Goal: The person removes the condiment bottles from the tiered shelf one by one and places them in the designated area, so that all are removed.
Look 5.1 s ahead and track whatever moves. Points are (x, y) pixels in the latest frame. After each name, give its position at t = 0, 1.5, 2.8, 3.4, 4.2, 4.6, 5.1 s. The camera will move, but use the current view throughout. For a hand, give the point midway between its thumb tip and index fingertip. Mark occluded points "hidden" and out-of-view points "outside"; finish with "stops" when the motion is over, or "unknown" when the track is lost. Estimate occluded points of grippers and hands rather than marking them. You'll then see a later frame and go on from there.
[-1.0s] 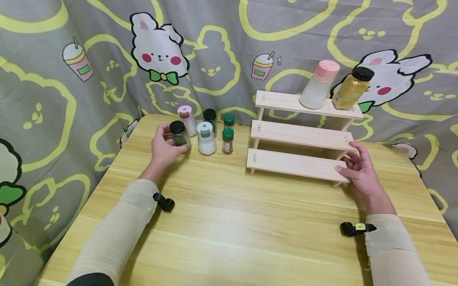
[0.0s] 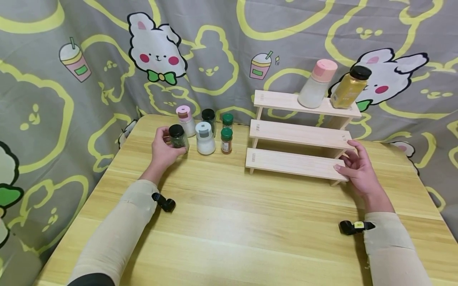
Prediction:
left hand: (177, 139) (182, 112) (224, 84) (253, 74) (293, 77) (311, 79) (321, 80)

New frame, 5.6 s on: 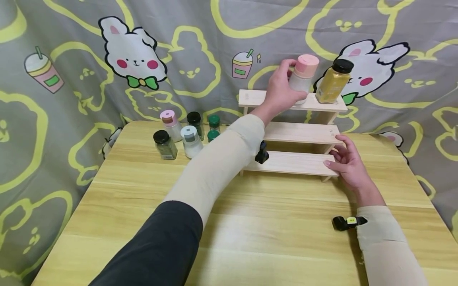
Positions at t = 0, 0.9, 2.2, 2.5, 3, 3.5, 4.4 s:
frosted bottle with wide pink cap: (302, 79) (286, 76) (260, 75) (248, 77) (223, 86) (201, 100) (162, 122)
left hand: (304, 76) (289, 73) (263, 74) (250, 76) (223, 85) (200, 97) (161, 120)

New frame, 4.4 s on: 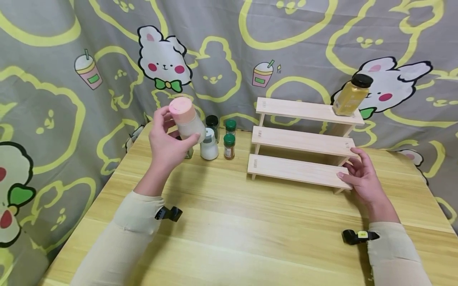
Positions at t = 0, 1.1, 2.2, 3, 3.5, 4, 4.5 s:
frosted bottle with wide pink cap: (188, 122) (172, 146) (171, 161) (169, 164) (170, 164) stops
left hand: (186, 120) (171, 146) (171, 161) (170, 165) (170, 164) (169, 158) (167, 145)

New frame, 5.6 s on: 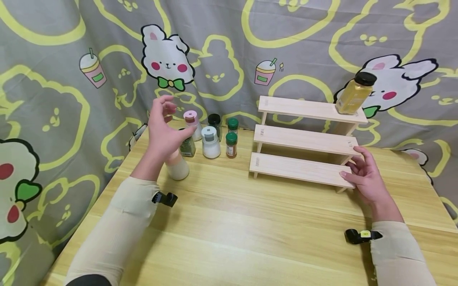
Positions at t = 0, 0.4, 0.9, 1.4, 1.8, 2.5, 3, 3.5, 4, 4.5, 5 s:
black-lidded jar of yellow powder: (355, 94) (355, 94) (355, 94) (355, 94) (355, 94) (355, 94) (355, 94) (355, 94) (358, 92) (359, 91) (354, 83)
left hand: (184, 110) (199, 100) (221, 90) (249, 89) (272, 83) (306, 81) (332, 80) (348, 85) (365, 89) (363, 89) (358, 82)

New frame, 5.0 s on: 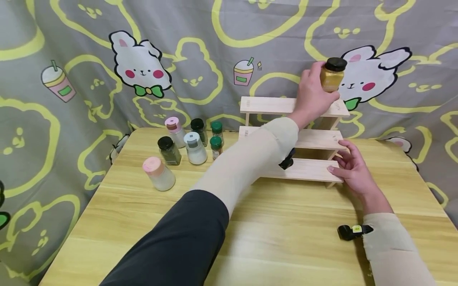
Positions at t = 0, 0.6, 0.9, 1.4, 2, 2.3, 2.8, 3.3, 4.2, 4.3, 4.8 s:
black-lidded jar of yellow powder: (331, 77) (317, 66) (310, 64) (284, 64) (251, 69) (234, 75) (206, 90) (192, 107) (190, 145) (190, 149) (192, 160)
left hand: (335, 76) (321, 64) (315, 63) (288, 62) (256, 66) (239, 74) (211, 88) (196, 105) (193, 143) (194, 146) (195, 158)

